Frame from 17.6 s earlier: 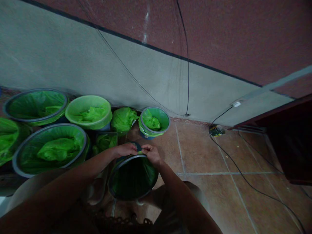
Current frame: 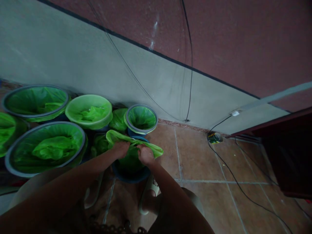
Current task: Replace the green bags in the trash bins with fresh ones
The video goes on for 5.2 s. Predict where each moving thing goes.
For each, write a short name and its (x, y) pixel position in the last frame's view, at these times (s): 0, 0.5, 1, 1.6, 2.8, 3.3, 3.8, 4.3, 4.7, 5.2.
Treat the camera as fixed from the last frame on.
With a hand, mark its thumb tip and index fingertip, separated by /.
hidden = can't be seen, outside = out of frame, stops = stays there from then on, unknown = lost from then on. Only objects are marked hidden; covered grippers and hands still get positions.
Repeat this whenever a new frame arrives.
green bag with white drawstring: (133, 151) (132, 151) (132, 152) (132, 156) (134, 159) (134, 160) (137, 155) (137, 156) (136, 159) (133, 156)
left hand: (127, 153)/(129, 147) (125, 153)/(126, 156) (127, 154)/(127, 156) (125, 158)/(125, 157) (135, 138)/(138, 141) (135, 143)/(139, 144) (137, 142)/(141, 138) (147, 139)/(145, 144) (146, 148)/(147, 152) (144, 141)/(140, 147)
right hand: (139, 151)/(136, 149) (139, 151)/(137, 149) (140, 153)/(139, 153) (140, 150)/(142, 150) (142, 146)/(139, 145) (140, 149)/(138, 150) (149, 135)/(148, 136) (164, 130)/(164, 129) (156, 132)/(152, 129) (143, 146)/(144, 150)

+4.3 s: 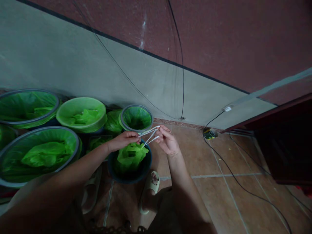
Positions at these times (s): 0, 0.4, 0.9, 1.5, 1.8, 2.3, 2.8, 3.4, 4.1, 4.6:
left hand: (141, 139)/(140, 144) (141, 148)/(142, 152) (139, 141)/(136, 148) (138, 145)/(140, 147) (137, 143)/(140, 143) (129, 138)/(129, 142) (136, 135)/(134, 141) (140, 143)/(138, 147) (134, 143)/(134, 144) (136, 141)/(138, 139)
right hand: (158, 129)/(157, 128) (149, 131)/(146, 129) (138, 146)/(139, 150) (137, 145)/(135, 144) (136, 143)/(134, 143) (150, 141)/(147, 143) (142, 141)/(140, 143) (139, 138)/(137, 138) (135, 149)/(137, 151) (137, 143)/(135, 145)

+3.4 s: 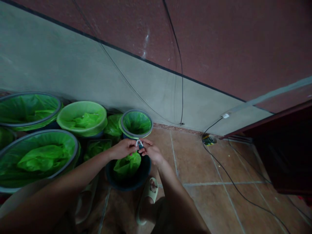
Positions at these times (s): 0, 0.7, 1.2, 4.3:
green bag with white drawstring: (127, 164) (127, 163) (127, 165) (118, 168)
left hand: (140, 149)/(138, 152) (134, 149)/(134, 149) (136, 146)/(138, 144) (131, 146)/(128, 149)
right hand: (139, 143)/(137, 143) (135, 154)/(137, 156) (137, 148)/(134, 150) (124, 162)/(123, 156)

